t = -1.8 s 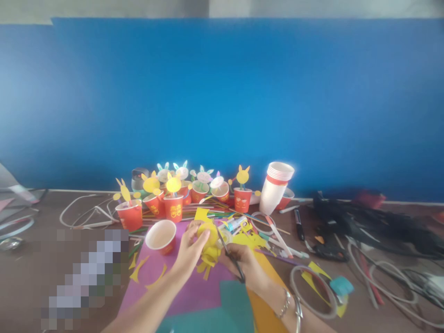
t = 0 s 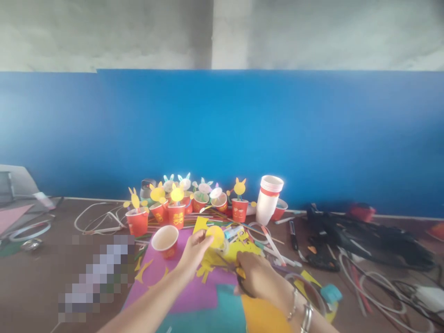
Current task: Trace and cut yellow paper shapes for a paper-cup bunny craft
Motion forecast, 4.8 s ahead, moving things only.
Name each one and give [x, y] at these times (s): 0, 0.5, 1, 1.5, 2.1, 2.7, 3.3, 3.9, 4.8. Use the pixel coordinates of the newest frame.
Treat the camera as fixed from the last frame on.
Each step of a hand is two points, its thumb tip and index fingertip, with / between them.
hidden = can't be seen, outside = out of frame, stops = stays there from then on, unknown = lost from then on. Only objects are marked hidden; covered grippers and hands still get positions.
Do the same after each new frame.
black-handled scissors: [234, 269] [230, 259] [228, 264] [227, 265] [227, 265] [226, 265] [227, 265] [236, 261] [256, 272]
round yellow paper cutout: [215, 238] [211, 251] [210, 253] [211, 253] [211, 254] [211, 254] [211, 253] [205, 248] [197, 243]
left hand: [214, 236]/[212, 241] [212, 247]/[212, 252] [211, 248]/[212, 254] [211, 250]/[212, 255] [210, 250]/[211, 256] [211, 250]/[213, 253] [210, 250]/[211, 256] [207, 246]/[205, 249] [197, 241]/[198, 234]
right hand: [243, 281]/[238, 270] [221, 267]/[222, 267] [219, 270]/[221, 278] [217, 272]/[221, 279] [217, 271]/[221, 279] [217, 270]/[224, 281] [217, 268]/[226, 283] [231, 269]/[234, 265] [261, 289]/[257, 268]

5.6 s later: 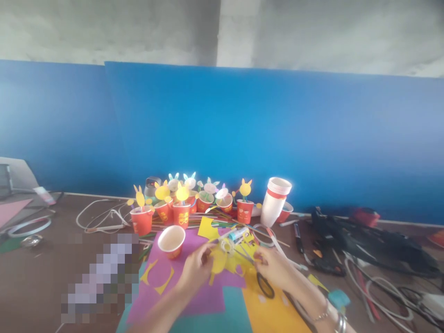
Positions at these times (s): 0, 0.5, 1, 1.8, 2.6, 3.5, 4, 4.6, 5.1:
round yellow paper cutout: [217, 260] [220, 261] [223, 266] [222, 272] stops
empty red paper cup: [171, 242] [171, 242] [171, 242] [196, 248] hidden [174, 244] stops
bunch of white and red straws: hidden hidden hidden hidden hidden [249, 222] [194, 259] [197, 257] [198, 258]
left hand: [212, 258]/[216, 248] [219, 254]/[218, 243] [212, 254]/[222, 245] [185, 242]/[202, 222] [186, 240]/[193, 229] [205, 222]/[210, 229] [193, 218]/[197, 218] [196, 219]/[200, 218] [202, 226]/[202, 221]
right hand: [257, 264]/[253, 261] [225, 257]/[225, 259] [231, 262]/[225, 260] [226, 227]/[220, 222] [229, 222]/[225, 223] [267, 235]/[275, 247] [223, 220]/[224, 217] [223, 215]/[222, 216] [221, 222]/[222, 221]

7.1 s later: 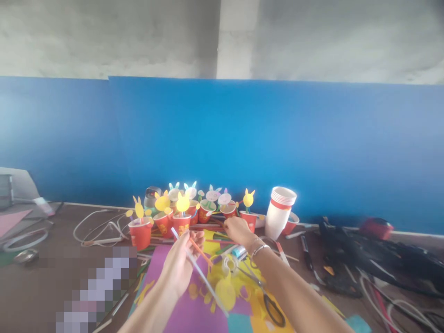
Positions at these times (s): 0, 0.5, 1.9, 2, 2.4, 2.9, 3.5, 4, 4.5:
black-handled scissors: [266, 298] [266, 298] [266, 298] [266, 298] [266, 298] [266, 298] [267, 295] [271, 282] [259, 267]
bunch of white and red straws: [197, 264] [194, 268] [224, 273] [225, 274] [228, 275] [225, 277] [221, 269] [219, 271] [218, 282]
left hand: [190, 233]/[192, 235] [185, 227]/[188, 230] [235, 250]/[241, 254] [237, 252]/[243, 254] [237, 255]/[243, 248] [238, 256]/[244, 257] [226, 247]/[229, 247] [228, 248]/[230, 248] [241, 260]/[236, 266]
right hand: [223, 230]/[223, 225] [216, 232]/[217, 225] [234, 234]/[230, 242] [234, 235]/[232, 246] [232, 235]/[229, 244] [235, 232]/[232, 237] [286, 313]/[264, 287] [283, 291]/[270, 283] [260, 282]/[252, 271]

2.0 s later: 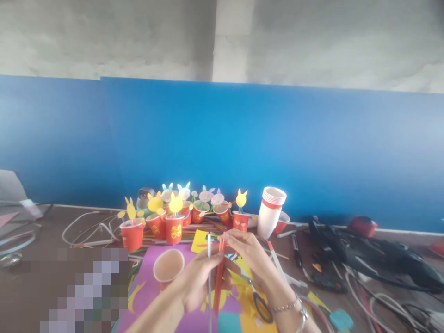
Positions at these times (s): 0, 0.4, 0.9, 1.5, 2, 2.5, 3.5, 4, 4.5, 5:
black-handled scissors: [255, 295] [255, 295] [255, 295] [256, 293] [260, 281] [247, 265] [245, 266] [247, 273] [245, 280] [245, 280]
bunch of white and red straws: [214, 273] [217, 274] [214, 275] [211, 269] [209, 270] [207, 281] [206, 281] [210, 279] stops
left hand: [226, 251]/[233, 253] [226, 254]/[233, 248] [227, 255]/[234, 256] [217, 247]/[219, 246] [218, 248]/[220, 247] [230, 259]/[226, 265] [228, 259]/[224, 263] [225, 252]/[227, 254] [231, 259]/[231, 264] [237, 268]/[237, 262]
right hand: [223, 234]/[222, 245] [221, 235]/[220, 244] [225, 231]/[223, 237] [274, 310]/[255, 286] [272, 289]/[260, 282] [248, 280]/[242, 270] [244, 276]/[241, 280] [253, 279]/[249, 273] [228, 239]/[224, 252] [221, 242]/[220, 248]

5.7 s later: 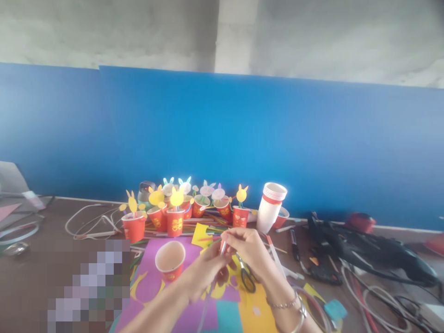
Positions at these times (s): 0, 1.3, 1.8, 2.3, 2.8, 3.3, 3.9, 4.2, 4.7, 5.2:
bunch of white and red straws: [215, 271] [221, 269] [221, 269] [220, 269] [218, 269] [217, 268] [208, 259] [204, 252] [209, 253] [210, 253]
small white tape roll: hidden hidden hidden hidden hidden hidden [227, 253] [221, 237] [224, 235] [225, 233]
left hand: [235, 254]/[233, 256] [234, 249]/[236, 254] [234, 248]/[238, 254] [235, 248]/[237, 257] [234, 246]/[236, 255] [235, 247]/[235, 257] [222, 238]/[220, 244] [216, 230]/[216, 235] stops
right hand: [220, 234]/[220, 240] [224, 234]/[223, 247] [223, 235]/[222, 246] [223, 235]/[222, 247] [224, 232]/[227, 247] [225, 230]/[226, 244] [234, 269]/[222, 264] [225, 246]/[221, 240] [226, 247]/[222, 238] [226, 244]/[228, 242]

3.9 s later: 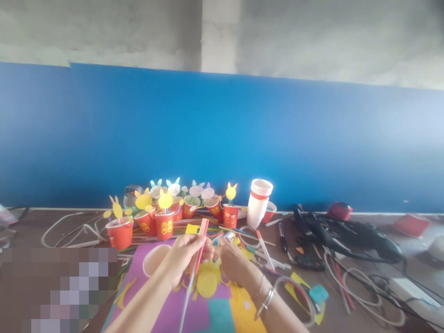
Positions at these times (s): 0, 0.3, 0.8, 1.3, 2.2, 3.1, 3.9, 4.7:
small white tape roll: [218, 252] [211, 236] [213, 234] stops
left hand: [210, 237]/[209, 243] [204, 230]/[204, 234] [202, 230]/[204, 234] [201, 231]/[203, 232] [200, 234]/[203, 231] [197, 232]/[202, 230] [200, 233]/[203, 232] [195, 230]/[201, 230]
right hand: [224, 266]/[213, 262] [215, 245]/[211, 239] [215, 246]/[211, 237] [213, 242]/[216, 241] [213, 238]/[214, 245] [213, 241]/[211, 243] [213, 244]/[211, 249] [211, 243]/[212, 244]

